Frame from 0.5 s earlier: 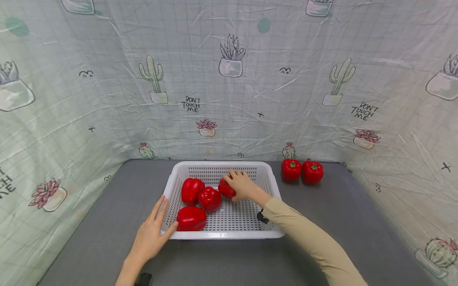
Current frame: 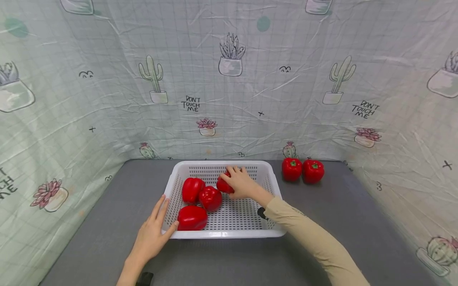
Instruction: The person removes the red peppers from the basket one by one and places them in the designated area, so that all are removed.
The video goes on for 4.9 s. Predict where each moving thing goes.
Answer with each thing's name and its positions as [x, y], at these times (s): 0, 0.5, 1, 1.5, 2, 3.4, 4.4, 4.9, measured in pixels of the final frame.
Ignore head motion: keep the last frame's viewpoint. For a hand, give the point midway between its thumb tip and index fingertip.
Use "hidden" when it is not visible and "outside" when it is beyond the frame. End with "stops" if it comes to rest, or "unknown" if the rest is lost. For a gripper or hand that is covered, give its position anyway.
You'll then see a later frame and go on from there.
red bell pepper: [226, 183] [226, 182] [232, 182] [246, 183] [260, 187] [298, 193] [299, 188] [298, 187]
right hand: [223, 187] [222, 186] [228, 187] [241, 188] [254, 193] [292, 196] [294, 190] [293, 188]

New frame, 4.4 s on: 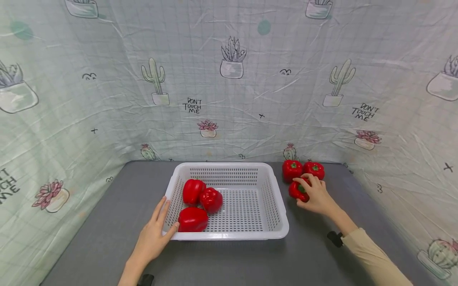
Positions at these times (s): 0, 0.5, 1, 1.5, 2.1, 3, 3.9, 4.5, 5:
right hand: [295, 191] [294, 190] [293, 191] [292, 191] [292, 192] [293, 192] [274, 182] [251, 180] [230, 178]

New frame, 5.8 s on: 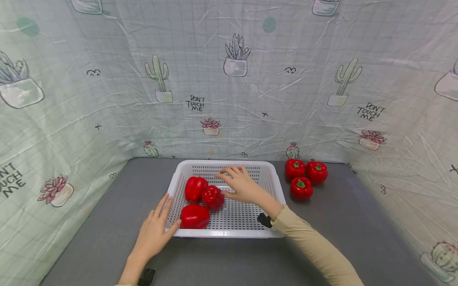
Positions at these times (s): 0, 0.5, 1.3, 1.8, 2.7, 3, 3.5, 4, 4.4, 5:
red bell pepper: [213, 197] [213, 197] [214, 199] [218, 202] [218, 204] [219, 205] [219, 201] [221, 197] [223, 195] [232, 195]
right hand: [216, 185] [213, 191] [214, 201] [216, 203] [217, 206] [218, 207] [218, 202] [219, 200] [221, 197] [229, 198]

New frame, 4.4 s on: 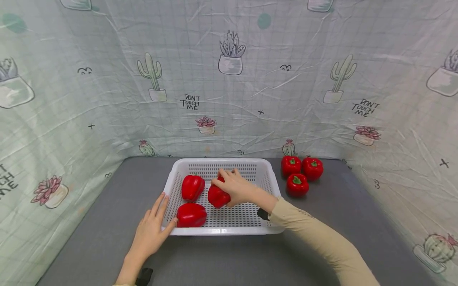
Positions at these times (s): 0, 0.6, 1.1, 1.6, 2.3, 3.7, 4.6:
red bell pepper: [220, 193] [228, 193] [242, 192] [255, 191] [274, 192] [314, 195] [323, 188]
right hand: [218, 196] [226, 197] [237, 196] [251, 195] [266, 196] [308, 195] [317, 188]

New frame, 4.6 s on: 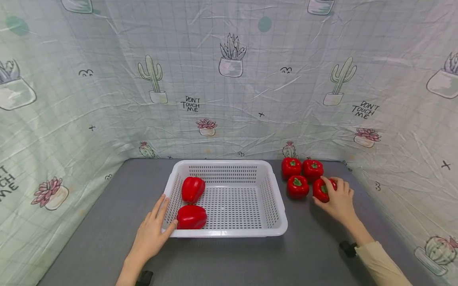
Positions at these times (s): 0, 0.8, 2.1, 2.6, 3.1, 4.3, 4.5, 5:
right hand: [318, 189] [314, 186] [315, 189] [317, 190] [315, 188] [294, 179] [282, 176] [251, 171]

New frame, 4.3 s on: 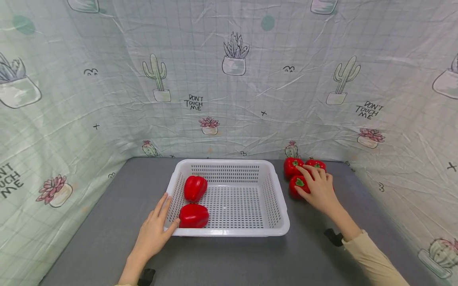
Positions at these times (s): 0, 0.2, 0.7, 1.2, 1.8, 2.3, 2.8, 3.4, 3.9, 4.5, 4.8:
right hand: [296, 179] [284, 176] [254, 170] [223, 169] [199, 174] [193, 182] [190, 188] [190, 191] [191, 192] [193, 194] [194, 195]

